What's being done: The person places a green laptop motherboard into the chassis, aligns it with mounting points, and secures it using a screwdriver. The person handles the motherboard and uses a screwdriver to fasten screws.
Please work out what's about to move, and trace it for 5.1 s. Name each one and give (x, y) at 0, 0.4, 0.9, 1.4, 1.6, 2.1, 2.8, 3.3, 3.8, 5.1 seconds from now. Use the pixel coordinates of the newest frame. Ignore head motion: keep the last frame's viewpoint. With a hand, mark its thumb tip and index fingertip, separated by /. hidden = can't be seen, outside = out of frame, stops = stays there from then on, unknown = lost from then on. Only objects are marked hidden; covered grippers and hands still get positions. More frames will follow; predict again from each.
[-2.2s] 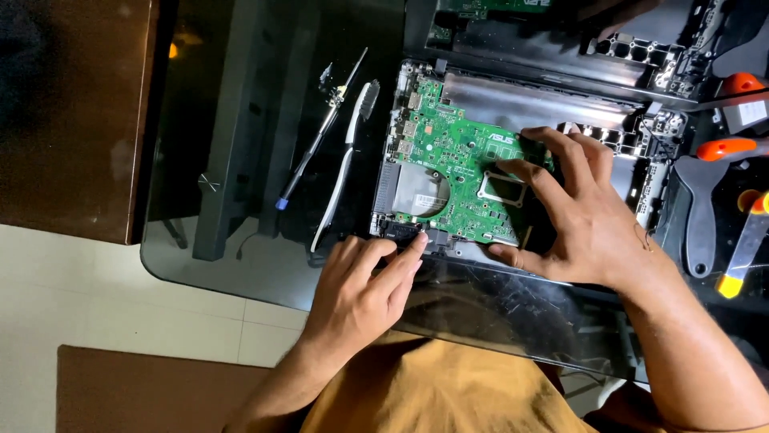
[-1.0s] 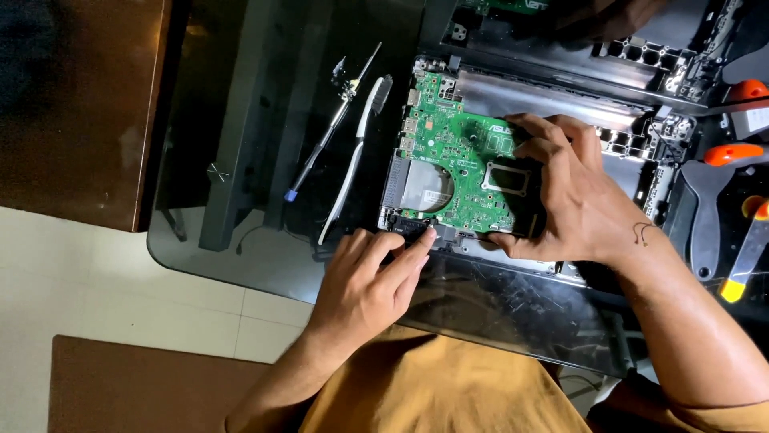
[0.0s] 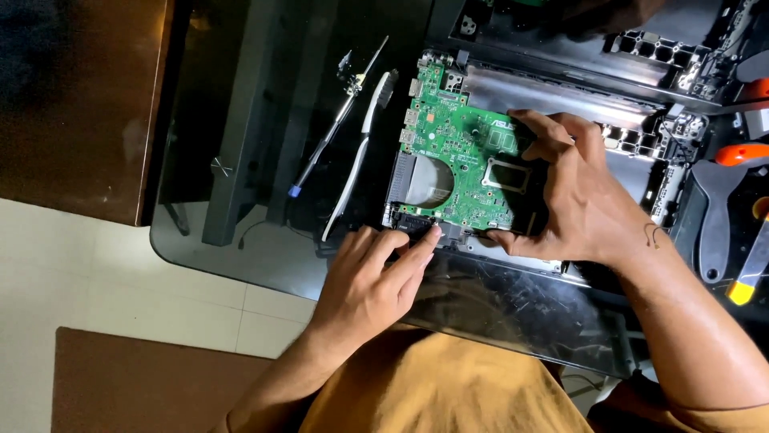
right hand: (493, 241)/(534, 148) (493, 234)/(536, 127) (492, 234)/(538, 134) (488, 235)/(540, 150) (490, 240)/(538, 152) (496, 242)/(539, 134) (504, 243)/(541, 137) (501, 238)/(549, 142) (494, 237)/(502, 138) (498, 236)/(499, 145)

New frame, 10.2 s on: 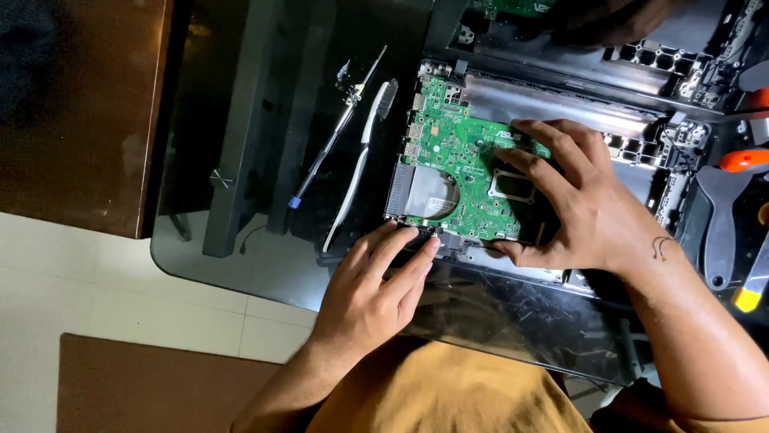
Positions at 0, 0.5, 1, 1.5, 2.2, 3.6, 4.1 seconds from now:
right hand: (497, 247)/(499, 151) (499, 245)/(497, 153) (496, 248)/(490, 160) (496, 251)/(487, 163) (496, 250)/(489, 163) (497, 250)/(480, 162) (461, 257)/(443, 159)

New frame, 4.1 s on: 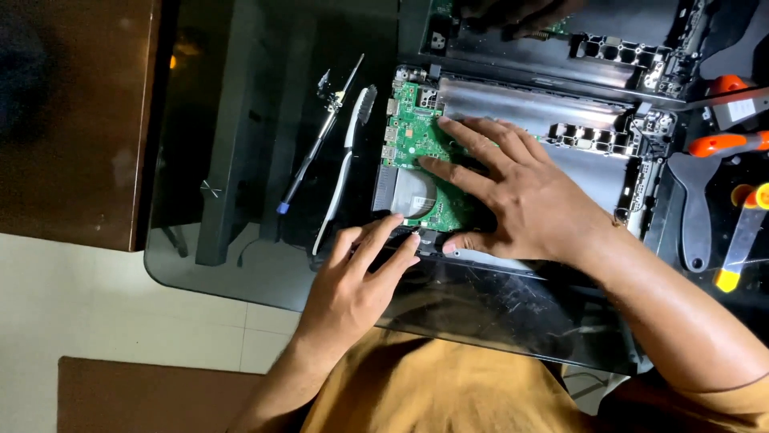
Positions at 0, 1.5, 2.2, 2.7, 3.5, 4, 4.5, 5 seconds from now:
green ASUS motherboard: (442, 162) (445, 161) (469, 169) stops
black ASUS laptop with open chassis: (536, 111) (536, 111) (536, 111) (536, 111) (536, 111) (557, 102) (549, 89) (549, 90)
left hand: (416, 256)/(416, 238) (422, 258)/(393, 216) (443, 252)/(411, 198) (504, 257)/(507, 176) (507, 252)/(503, 164) (629, 125)/(706, 3) outside (519, 208)/(528, 113)
right hand: (447, 252)/(424, 158) (450, 243)/(426, 159) (536, 248)/(570, 146) (549, 249)/(569, 160) (547, 265)/(565, 166) (509, 300)/(501, 203) (504, 300)/(503, 206) (505, 298)/(507, 207)

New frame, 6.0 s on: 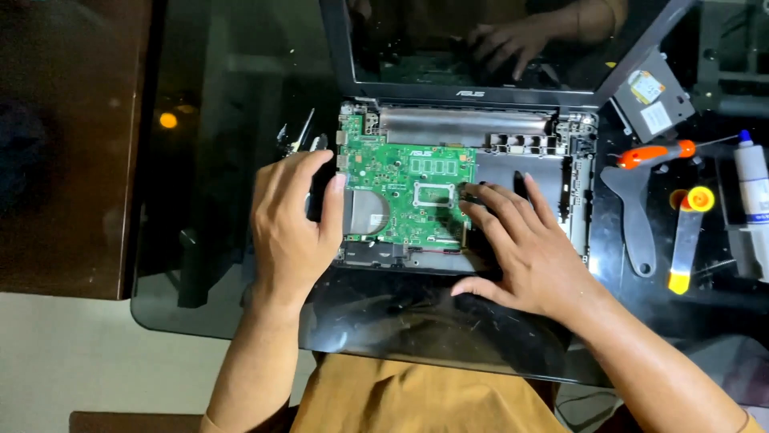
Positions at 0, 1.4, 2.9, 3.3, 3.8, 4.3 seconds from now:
thin black screwdriver with blue cap: (298, 142) (298, 142) (401, 284) (410, 281) (415, 279) (415, 285)
right hand: (451, 292)/(464, 204) (453, 307)/(440, 219) (469, 271)/(481, 267) (481, 266)/(484, 259) (478, 276)/(473, 262) (482, 283)/(477, 274)

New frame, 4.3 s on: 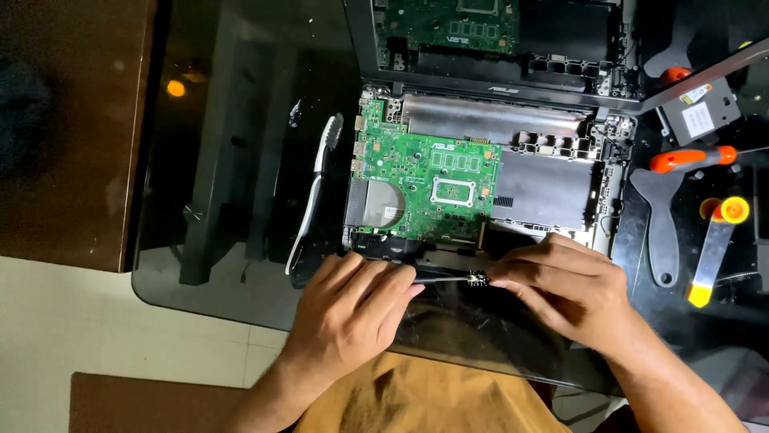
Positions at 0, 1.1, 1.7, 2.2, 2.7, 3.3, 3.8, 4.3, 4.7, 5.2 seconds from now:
thin black screwdriver with blue cap: (427, 280) (433, 270) (438, 276) (441, 275) (268, 185) (311, 97) (321, 92) (339, 94) (356, 135) (423, 249)
left hand: (418, 281)/(405, 278) (396, 283)/(397, 274) (399, 288)/(401, 283) (411, 288)/(408, 277) (248, 186)/(241, 191) (233, 70)/(256, 116) (247, 61)/(262, 110) (268, 54)/(280, 105) (306, 104)/(335, 123) (381, 243)/(399, 258)
right hand: (499, 286)/(495, 276) (545, 248)/(543, 239) (539, 255)/(538, 251) (540, 258)/(530, 245) (462, 291)/(476, 218) (461, 289)/(467, 208) (461, 289)/(466, 209) (461, 289)/(466, 207) (486, 265)/(497, 215) (504, 250)/(514, 245)

